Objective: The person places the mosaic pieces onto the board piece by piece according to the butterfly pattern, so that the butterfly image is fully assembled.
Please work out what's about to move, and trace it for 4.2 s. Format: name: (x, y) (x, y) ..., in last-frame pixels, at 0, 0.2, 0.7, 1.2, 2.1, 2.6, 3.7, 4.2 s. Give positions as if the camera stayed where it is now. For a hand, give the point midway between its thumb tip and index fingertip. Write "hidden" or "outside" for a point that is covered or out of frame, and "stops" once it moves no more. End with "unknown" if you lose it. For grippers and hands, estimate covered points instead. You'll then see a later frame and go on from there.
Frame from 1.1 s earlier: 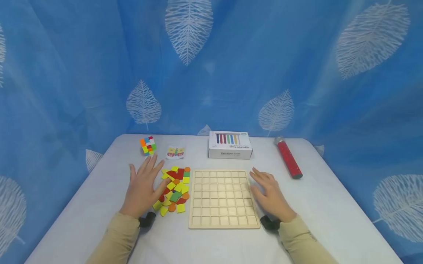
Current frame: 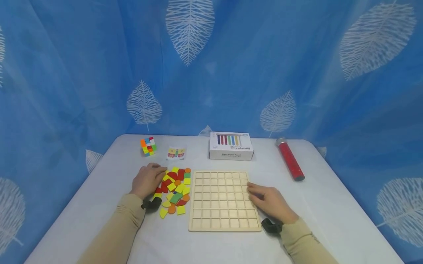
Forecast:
yellow mosaic tile: (165, 172) (164, 172) (169, 170) (200, 179) stops
left hand: (165, 172) (165, 173) (172, 168) (201, 180) (201, 182) (190, 176) (164, 179) (165, 180)

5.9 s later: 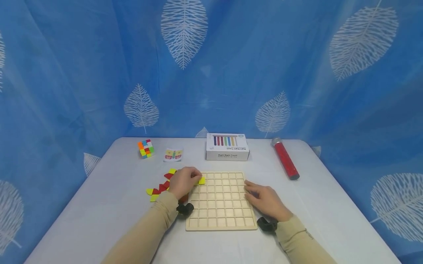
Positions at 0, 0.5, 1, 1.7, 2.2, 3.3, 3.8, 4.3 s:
left hand: (202, 178) (204, 180) (203, 180) (170, 188) (186, 195) stops

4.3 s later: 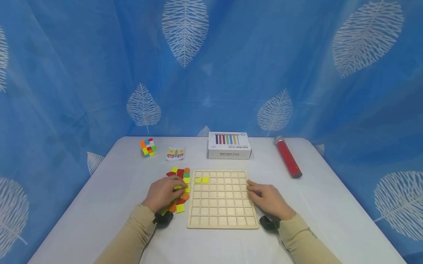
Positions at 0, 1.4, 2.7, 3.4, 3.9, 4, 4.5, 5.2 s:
yellow mosaic tile: (178, 188) (214, 181) stops
round orange mosaic tile: (185, 196) (185, 196) (185, 196) (186, 196) (186, 195) (187, 194) (214, 179) (221, 180)
left hand: (187, 192) (216, 182) (183, 194) (189, 198) (189, 196) (189, 194) (216, 179) (223, 179)

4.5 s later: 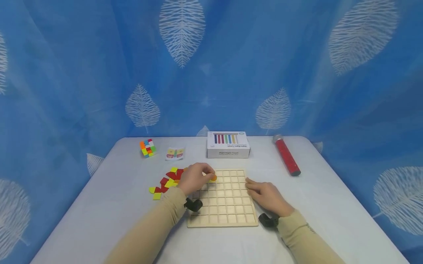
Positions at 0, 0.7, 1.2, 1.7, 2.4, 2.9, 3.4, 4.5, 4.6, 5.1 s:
yellow mosaic tile: (186, 187) (186, 187) (186, 187) (186, 187) (186, 187) (187, 187) (188, 187) (225, 178) (226, 178) (228, 180)
left hand: (215, 177) (222, 178) (223, 179) (187, 166) (172, 187) (190, 191) (190, 191) (229, 175) (230, 175) (231, 178)

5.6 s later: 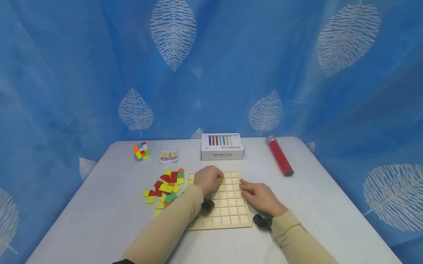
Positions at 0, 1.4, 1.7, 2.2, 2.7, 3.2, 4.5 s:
yellow mosaic tile: (163, 186) (162, 188) (161, 189) (188, 184) (227, 178) stops
left hand: (224, 180) (164, 191) (163, 190) (188, 181) (229, 176) (231, 178) (148, 186)

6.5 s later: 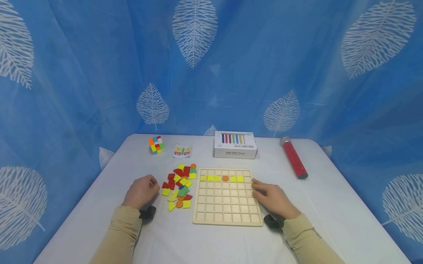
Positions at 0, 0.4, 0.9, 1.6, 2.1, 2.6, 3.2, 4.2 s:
yellow mosaic tile: (154, 187) (152, 187) (157, 181) (223, 172) (249, 177) stops
left hand: (157, 189) (155, 191) (159, 181) (225, 170) (250, 175) (249, 177) (248, 179) (166, 173)

